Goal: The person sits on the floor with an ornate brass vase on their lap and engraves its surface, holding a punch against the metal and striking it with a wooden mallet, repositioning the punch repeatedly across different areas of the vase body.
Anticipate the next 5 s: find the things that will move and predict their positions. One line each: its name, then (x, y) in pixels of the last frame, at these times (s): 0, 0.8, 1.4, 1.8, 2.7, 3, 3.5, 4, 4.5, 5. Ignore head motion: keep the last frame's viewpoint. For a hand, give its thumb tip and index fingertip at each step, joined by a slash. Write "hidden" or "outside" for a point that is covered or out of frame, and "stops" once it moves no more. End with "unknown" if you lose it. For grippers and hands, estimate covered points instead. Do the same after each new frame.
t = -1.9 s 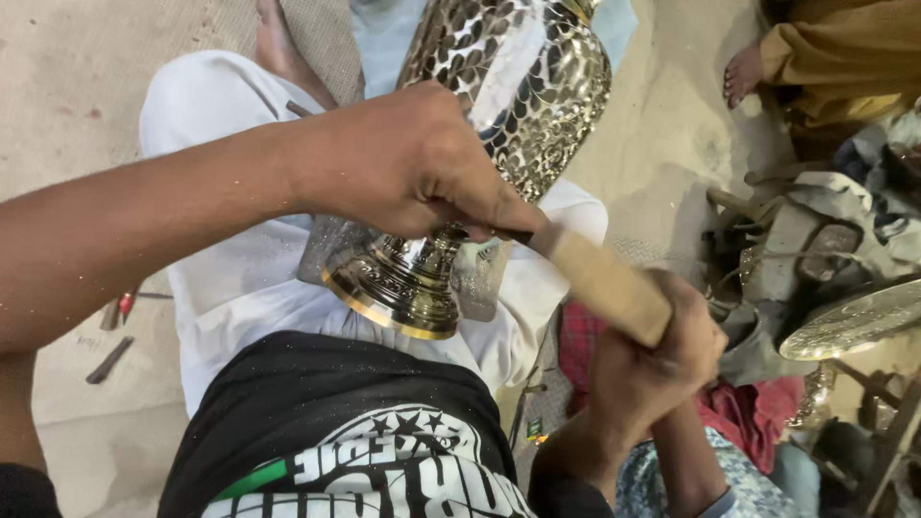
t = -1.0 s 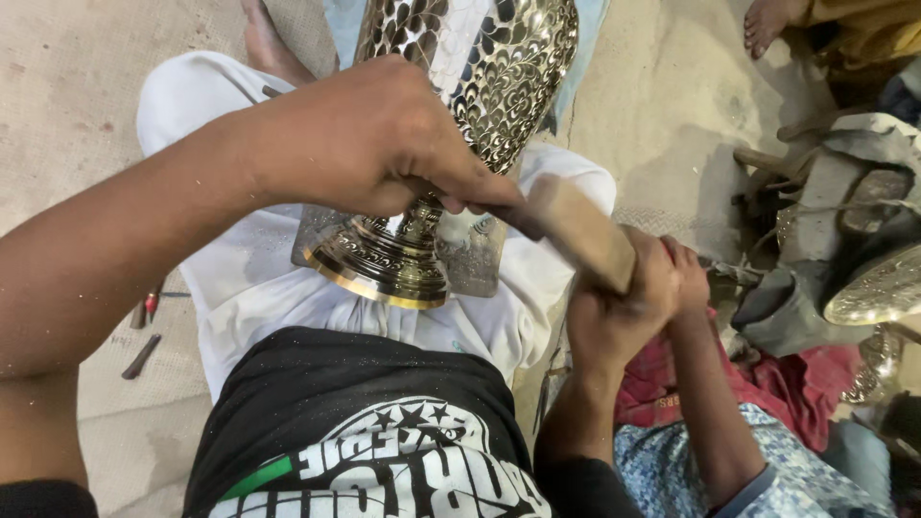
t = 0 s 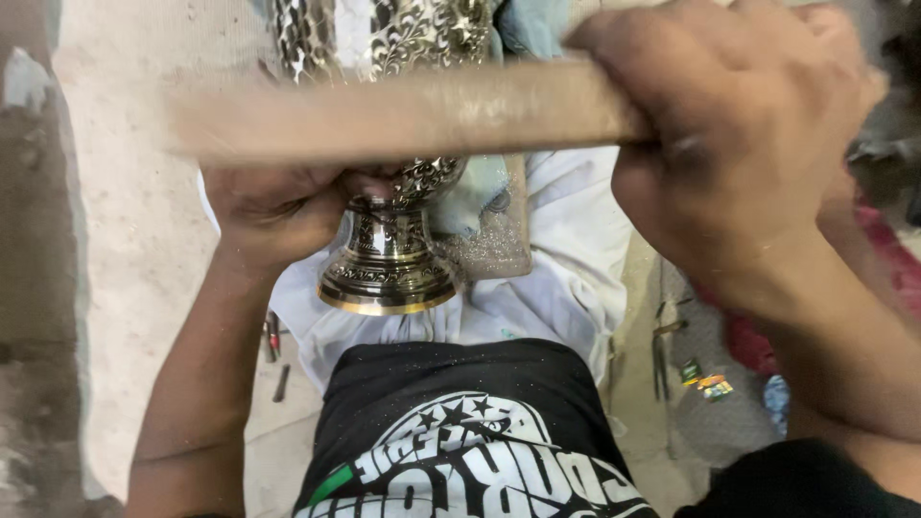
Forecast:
flat wooden mallet: (468, 108) (462, 143) (438, 86) (435, 85) (686, 123) (495, 186) (703, 105) (479, 101) (490, 46) (495, 21)
metal engraving punch: hidden hidden (344, 171) (353, 171) (427, 185) (410, 181) (378, 171) (374, 163) (370, 154) (363, 153)
left hand: (376, 151)/(380, 144) (363, 158)/(379, 152) (359, 172)/(365, 152) (368, 182)/(362, 165) (397, 187)/(423, 168) (376, 194)/(425, 174) (394, 155)/(398, 125) (394, 146)/(402, 117) (399, 139)/(400, 109) (372, 146)/(400, 129)
right hand: (651, 100)/(601, 83) (624, 137)/(597, 82) (634, 138)/(586, 81) (626, 140)/(578, 91) (606, 141)/(604, 130) (625, 174)/(620, 159) (659, 138)/(635, 96) (639, 124)/(621, 53) (651, 110)/(661, 40) (651, 121)/(618, 43)

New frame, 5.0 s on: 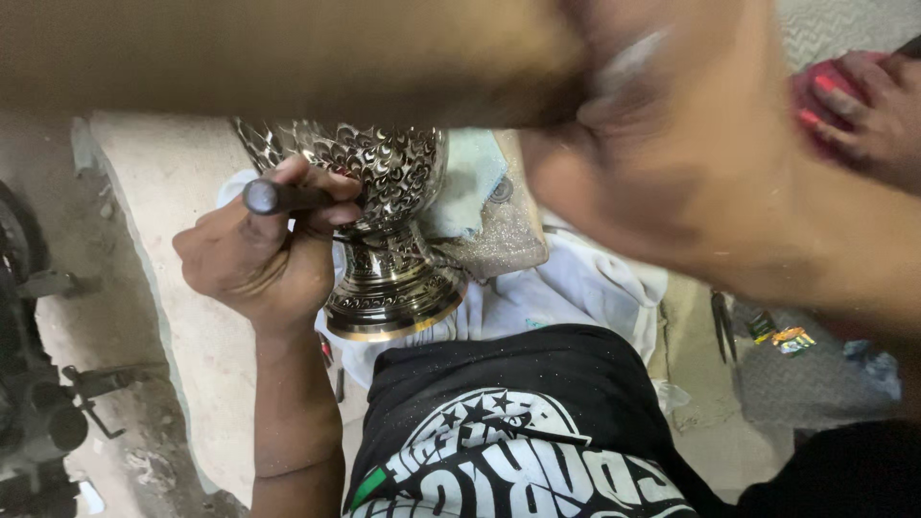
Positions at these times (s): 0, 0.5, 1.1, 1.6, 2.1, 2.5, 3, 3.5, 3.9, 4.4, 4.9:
flat wooden mallet: (345, 58) (333, 165) outside (396, 63) (399, 55) (360, 101) (274, 104) outside outside (328, 135) outside
metal engraving punch: (288, 197) (293, 193) (300, 188) (359, 174) (313, 188) (313, 191) (321, 183) (320, 180) (311, 182) (313, 211) (274, 173)
left hand: (303, 185)/(313, 169) (312, 210)/(322, 198) (336, 204)/(251, 183) (327, 205)/(336, 177) (317, 200)/(256, 186) (317, 193)/(269, 181) (319, 197)/(293, 171) (320, 202)/(282, 175) (315, 203)/(257, 179) (313, 206)/(266, 179) (310, 178)/(222, 154)
right hand: (559, 114)/(482, 49) (511, 112)/(433, 75) (504, 69)/(480, 34) (468, 83)/(419, 54) (527, 51)/(471, 18) (474, 61)/(427, 39) (454, 81)/(375, 62) (442, 105)/(364, 75) (450, 78)/(374, 53) (472, 94)/(425, 58) outside

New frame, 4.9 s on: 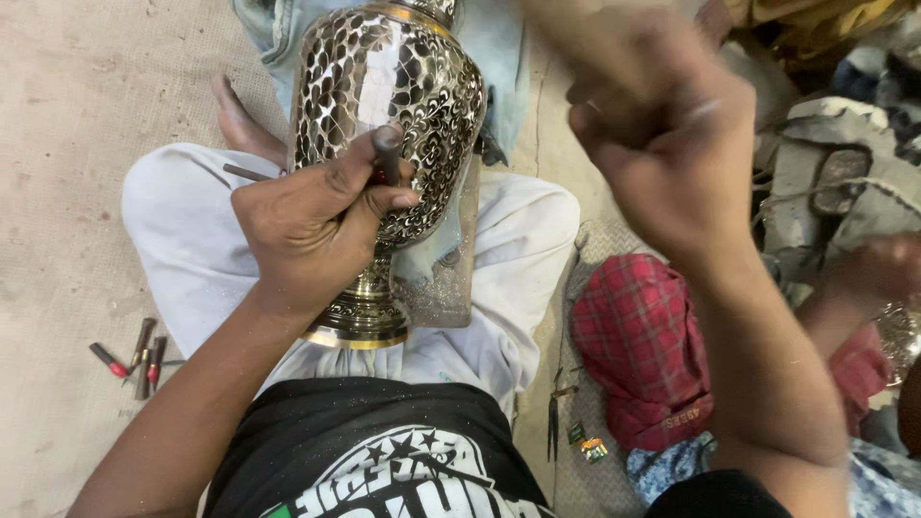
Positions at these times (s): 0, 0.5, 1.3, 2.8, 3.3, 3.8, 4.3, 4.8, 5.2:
flat wooden mallet: (597, 58) (615, 83) (509, 110) (454, 34) outside (464, 105) (451, 100) (458, 100) outside
metal engraving punch: (387, 157) (426, 167) (385, 146) (370, 141) (366, 145) (365, 166) (361, 163) (351, 166) outside
left hand: (395, 174)/(381, 125) (385, 187)/(423, 164) (401, 178)/(389, 133) (366, 158)/(374, 103) (353, 168)/(353, 101) (362, 173)/(369, 116) (350, 176)/(358, 119) (361, 174)/(349, 127) outside
right hand: (580, 106)/(586, 38) (626, 125)/(634, 90) (636, 170)/(618, 134) (621, 96)/(600, 15) (600, 104)/(584, 30) (607, 103)/(572, 28) (597, 128)/(556, 61) (583, 177)/(560, 118) (518, 70)/(584, 20)

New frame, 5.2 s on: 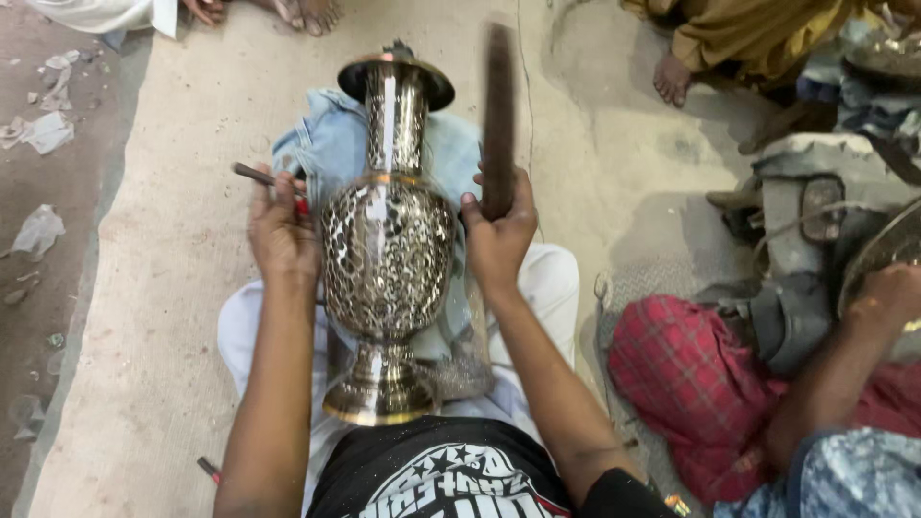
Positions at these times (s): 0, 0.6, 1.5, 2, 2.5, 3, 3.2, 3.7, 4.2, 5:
ornate engraved brass vase: (389, 233) (395, 256) (386, 233) stops
flat wooden mallet: (498, 129) (563, 172) (477, 178) (437, 122) (429, 100) (432, 149) (431, 155) (404, 120) (449, 116) (384, 97)
metal engraving punch: (271, 181) (279, 181) (397, 209) (381, 219) (372, 217) (372, 220) (374, 222) (380, 218) (372, 209) (374, 209)
left hand: (282, 159)/(258, 139) (291, 161)/(274, 133) (404, 230)/(399, 194) (393, 235)/(380, 205) (389, 235)/(375, 204) (388, 233)/(379, 206) (387, 234)/(380, 209) (389, 237)/(376, 210) (372, 221)/(357, 190) (385, 228)/(371, 195)
right hand: (462, 190)/(490, 158) (468, 186)/(507, 173) (531, 175)/(502, 151) (534, 119)/(489, 87) (518, 133)/(492, 98) (531, 138)/(488, 125) (537, 146)/(491, 126) (545, 149)/(496, 119) (549, 109)/(517, 95) (519, 105)/(473, 71)

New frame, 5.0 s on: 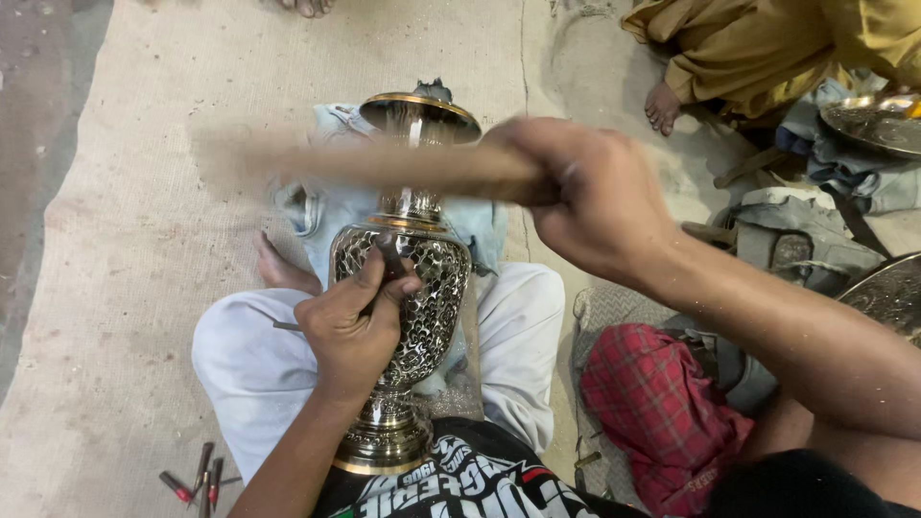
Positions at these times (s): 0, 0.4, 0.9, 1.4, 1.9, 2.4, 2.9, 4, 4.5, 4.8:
flat wooden mallet: (417, 168) (429, 188) (440, 107) (464, 187) (481, 173) (462, 202) (390, 165) (418, 208) (421, 188) (449, 132)
metal engraving punch: (393, 259) (395, 260) (401, 257) (401, 254) (396, 248) (387, 266) (373, 269) (375, 269) (369, 264) (380, 259)
left hand: (401, 275)/(393, 247) (400, 272)/(401, 253) (402, 272)/(398, 235) (403, 267)/(398, 233) (404, 262)/(392, 224) (398, 274)/(389, 250) (384, 277)/(381, 262) (391, 278)/(387, 263) (382, 273)/(384, 257) (387, 269)/(380, 242)
right hand: (538, 189)/(502, 157) (528, 194)/(505, 165) (528, 195)/(506, 174) (555, 185)/(519, 166) (575, 183)/(547, 163) (526, 202)/(514, 192) (524, 196)/(470, 153) (523, 210)/(493, 182) (523, 199)/(497, 180) (515, 199)/(482, 169)

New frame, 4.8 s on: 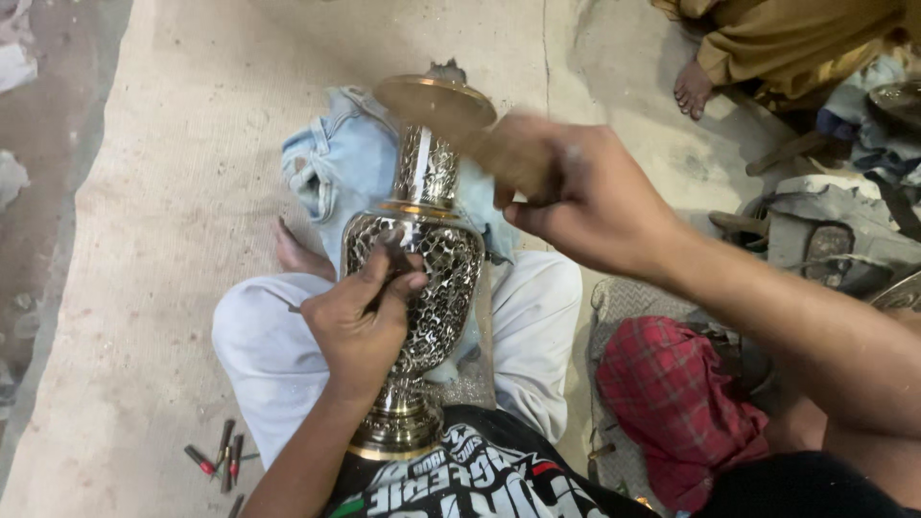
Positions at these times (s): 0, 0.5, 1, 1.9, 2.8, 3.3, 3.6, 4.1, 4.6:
flat wooden mallet: (468, 129) (496, 102) (433, 220) (443, 223) (429, 146) (519, 103) (446, 229) (415, 159) (449, 241)
metal engraving punch: (397, 256) (398, 269) (388, 274) (392, 274) (394, 257) (389, 277) (386, 283) (384, 281) (386, 289)
left hand: (405, 265)/(398, 239) (410, 280)/(399, 253) (402, 283)/(397, 265) (405, 280)/(401, 265) (402, 272)/(399, 249) (397, 285)/(394, 265) (400, 290)/(395, 273) (398, 292)/(393, 269) (399, 294)/(398, 278)
right hand: (534, 199)/(500, 168) (529, 199)/(525, 168) (548, 212)/(506, 173) (537, 214)/(510, 198) (558, 212)/(516, 181) (533, 209)/(515, 172) (541, 219)/(498, 193) (546, 225)/(498, 187) (551, 233)/(501, 203)

